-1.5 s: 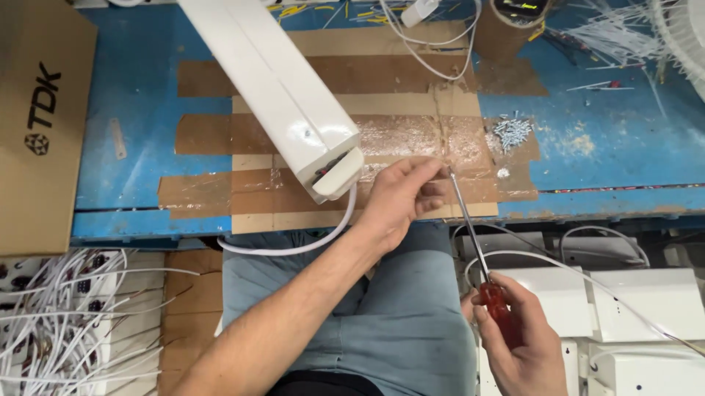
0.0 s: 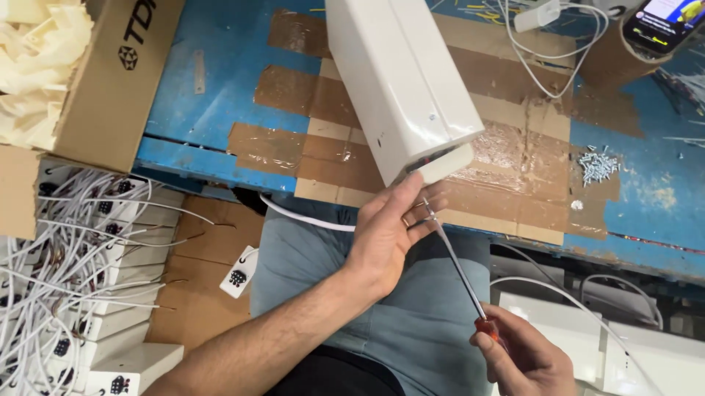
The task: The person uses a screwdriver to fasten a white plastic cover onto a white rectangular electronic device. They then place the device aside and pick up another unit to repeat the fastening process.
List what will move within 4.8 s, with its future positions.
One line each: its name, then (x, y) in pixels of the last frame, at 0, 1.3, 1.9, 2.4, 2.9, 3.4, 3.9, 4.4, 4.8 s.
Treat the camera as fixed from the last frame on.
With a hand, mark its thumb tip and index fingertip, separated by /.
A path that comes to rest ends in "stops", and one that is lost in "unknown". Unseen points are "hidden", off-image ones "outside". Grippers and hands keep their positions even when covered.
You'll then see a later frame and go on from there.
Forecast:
red-handled screwdriver: (471, 297) (458, 276) (451, 277) (442, 261) (485, 235) (470, 238) (472, 243) (481, 245) (479, 245)
white rectangular electronic device: (397, 77) (372, 79) (373, 77) (357, 32) (381, 24) (379, 17) (379, 16) (376, 17) (368, 13)
small white plastic cover: (443, 165) (427, 166) (420, 165) (410, 144) (452, 121) (448, 117) stops
left hand: (409, 182)/(429, 178) (409, 176)/(416, 166) (406, 173)/(416, 165) (356, 166)/(358, 148) (445, 79)/(465, 55) (442, 141)/(475, 60) (443, 143)/(477, 63) (439, 147)/(473, 64) (445, 137)/(471, 59)
right hand: (482, 341)/(487, 311) (461, 314)/(476, 293) (460, 313)/(469, 296) (456, 301)/(468, 289) (494, 272)/(512, 256) (487, 268)/(490, 265) (488, 282)/(486, 281) (490, 278)/(501, 267) (488, 280)/(503, 261)

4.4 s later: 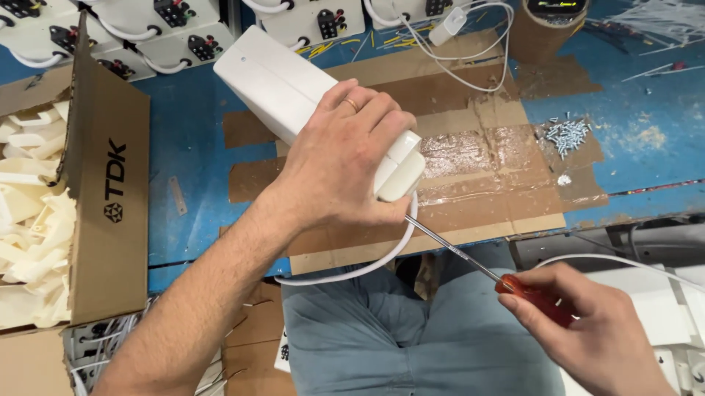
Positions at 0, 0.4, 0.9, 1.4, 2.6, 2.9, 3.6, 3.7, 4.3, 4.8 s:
red-handled screwdriver: (487, 272) (485, 272) (479, 280) (476, 272) (506, 228) (511, 222) (508, 229) (513, 227) (513, 226) (520, 226)
white rectangular electronic device: (314, 110) (307, 108) (307, 104) (304, 106) (299, 110) stops
left hand: (405, 199)/(405, 124) (408, 188)/(403, 120) (405, 184)/(402, 122) (400, 185)/(397, 122) (395, 184)/(393, 127) stops
right hand: (507, 303)/(515, 288) (505, 306)/(514, 282) (506, 296)/(504, 299) (495, 305)/(502, 291) (552, 259)/(551, 242) (567, 243)/(558, 240) (558, 248)/(546, 244) (553, 260)/(550, 241) (560, 243)/(550, 237) (561, 262)/(562, 241)

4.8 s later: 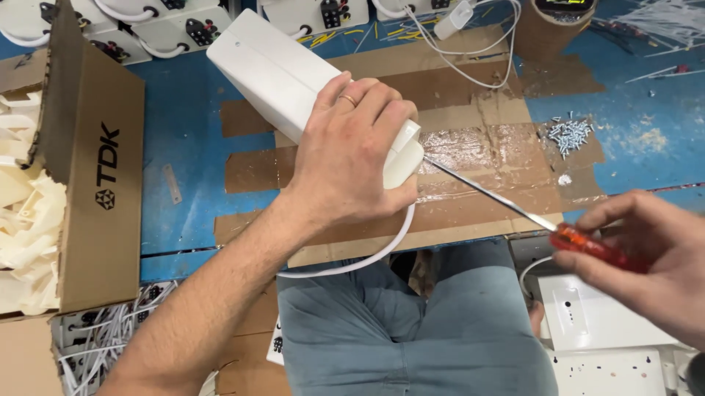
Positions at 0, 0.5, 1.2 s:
red-handled screwdriver: (531, 217) (535, 213) (534, 231)
right hand: (573, 253)/(574, 232) (582, 239)/(577, 222) (561, 267)/(564, 244)

